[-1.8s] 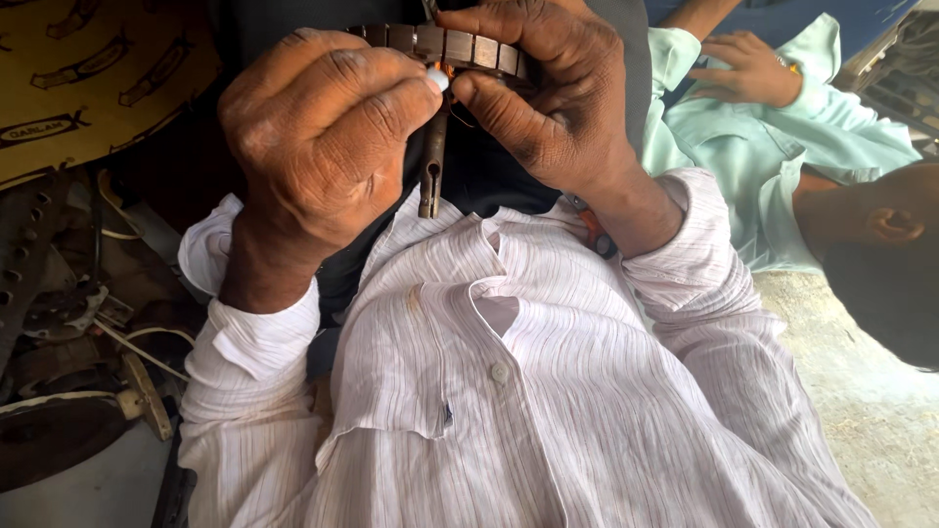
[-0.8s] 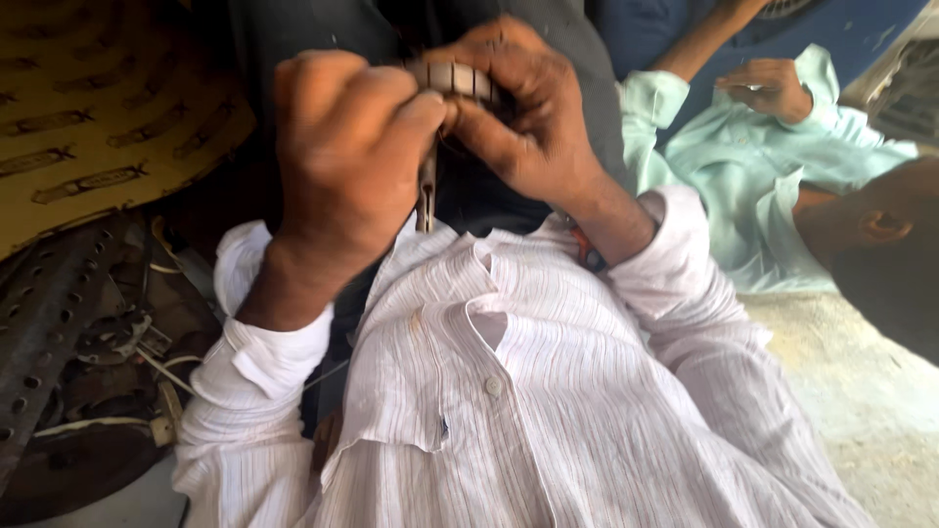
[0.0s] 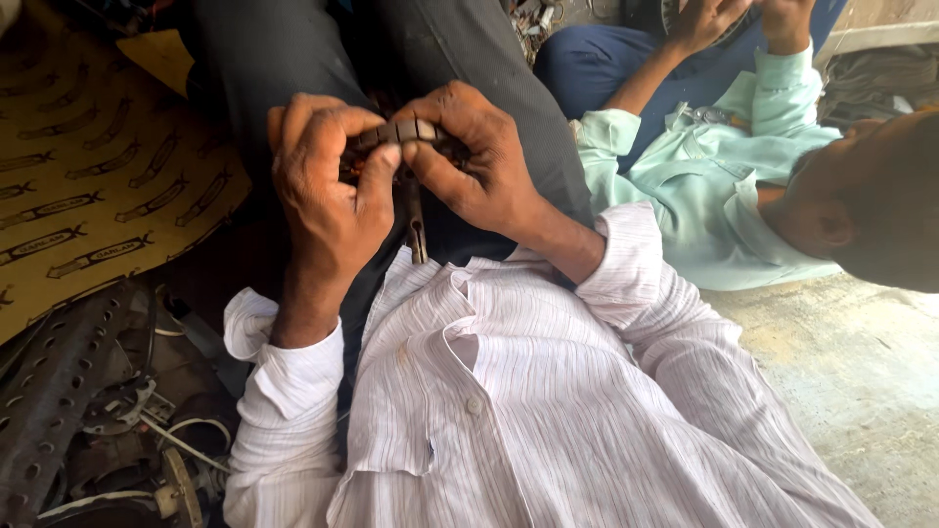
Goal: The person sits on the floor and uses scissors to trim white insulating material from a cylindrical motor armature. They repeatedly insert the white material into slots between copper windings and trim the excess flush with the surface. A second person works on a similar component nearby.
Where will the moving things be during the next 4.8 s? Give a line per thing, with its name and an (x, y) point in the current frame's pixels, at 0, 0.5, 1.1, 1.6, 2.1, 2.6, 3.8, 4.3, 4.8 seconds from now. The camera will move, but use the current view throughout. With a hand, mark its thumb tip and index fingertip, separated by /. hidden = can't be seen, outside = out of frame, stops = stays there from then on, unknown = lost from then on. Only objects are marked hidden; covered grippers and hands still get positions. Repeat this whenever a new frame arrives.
copper-wound motor armature: (402, 136) (394, 166) (390, 169) (398, 163) (414, 156) (397, 188) (355, 132) stops
orange-handled scissors: (552, 266) (552, 266) (552, 266) (552, 266) (552, 266) (552, 266) (552, 266) (521, 256) (515, 251)
left hand: (396, 140)/(378, 134) (374, 184)/(390, 178) (364, 178)/(365, 153) (380, 171)/(382, 146) (400, 160)/(395, 136) (378, 199)/(357, 186) outside unknown
right hand: (412, 156)/(405, 127) (414, 177)/(398, 138) (405, 196)/(397, 162) (409, 184)/(404, 153) (426, 174)/(414, 135) (399, 207)/(384, 170) (446, 175)/(440, 110) (530, 287)/(521, 250) (534, 276)/(517, 235)

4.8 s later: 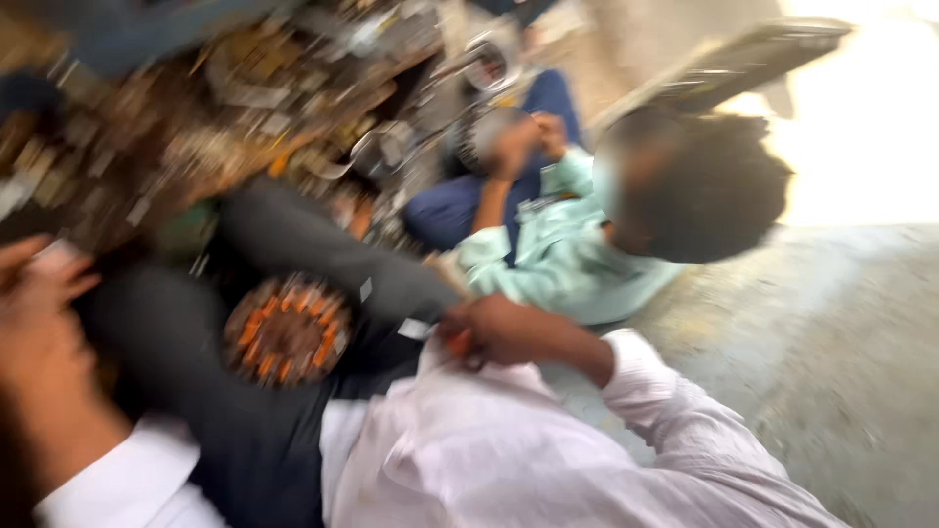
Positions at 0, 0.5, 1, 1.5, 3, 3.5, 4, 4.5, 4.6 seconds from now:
copper-wound motor armature: (286, 331) (286, 331) (286, 331) (286, 331) (286, 331) (286, 331) (286, 331) (286, 331) (297, 307)
orange-handled scissors: (449, 339) (380, 365) (336, 363) (334, 363) (497, 321) stops
small white insulation piece: (56, 260) (255, 338) (293, 329) (305, 339) (324, 382) (316, 364) (298, 358) (278, 350) (306, 351)
left hand: (30, 269)/(9, 263) (248, 337)/(230, 341) (289, 331)/(248, 330) (296, 341)/(256, 335) (313, 394)/(281, 375) (300, 381)/(275, 368) (296, 374)/(275, 364) (273, 352)/(262, 338) (296, 353)/(290, 341)
right hand: (474, 352)/(446, 325) (419, 375)/(369, 343) (374, 387)/(323, 338) (372, 376)/(328, 336) (345, 383)/(335, 371) (338, 366)/(328, 349) (339, 370)/(323, 354) (341, 316)/(323, 263) (330, 303)/(310, 245)

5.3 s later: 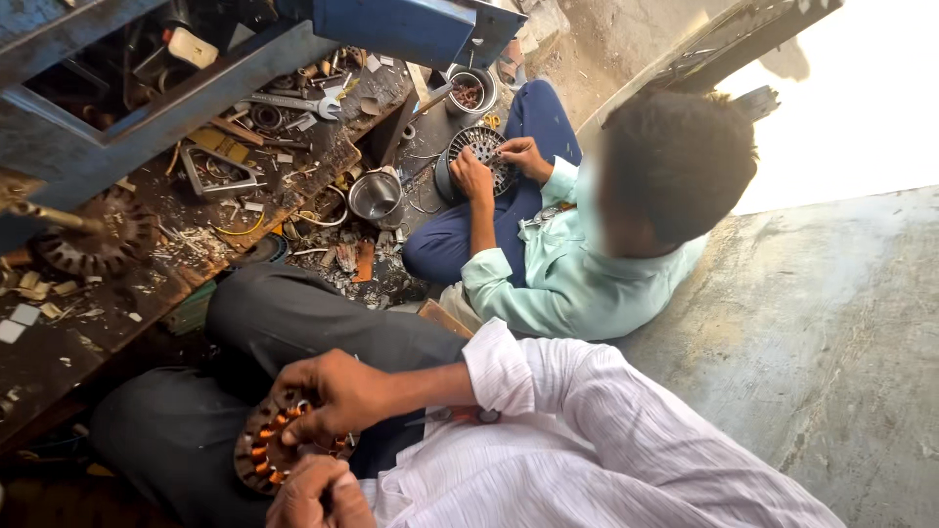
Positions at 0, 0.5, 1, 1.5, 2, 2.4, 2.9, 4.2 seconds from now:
copper-wound motor armature: (291, 439) (301, 444) (302, 438) (294, 447) (296, 446) (293, 456) (291, 462) (292, 464)
left hand: (342, 470)/(335, 465) (253, 468)/(256, 453) (289, 449)/(280, 453) (228, 464)/(248, 442) (190, 473)/(193, 457) (201, 500)/(189, 494) (229, 450)/(248, 441) (218, 456)/(213, 461)
right hand: (292, 438)/(279, 407) (306, 451)/(283, 425) (313, 447)/(291, 419) (308, 445)/(284, 419) (308, 444)/(283, 423) (306, 454)/(280, 431) (303, 463)/(276, 438) (304, 463)/(276, 438)

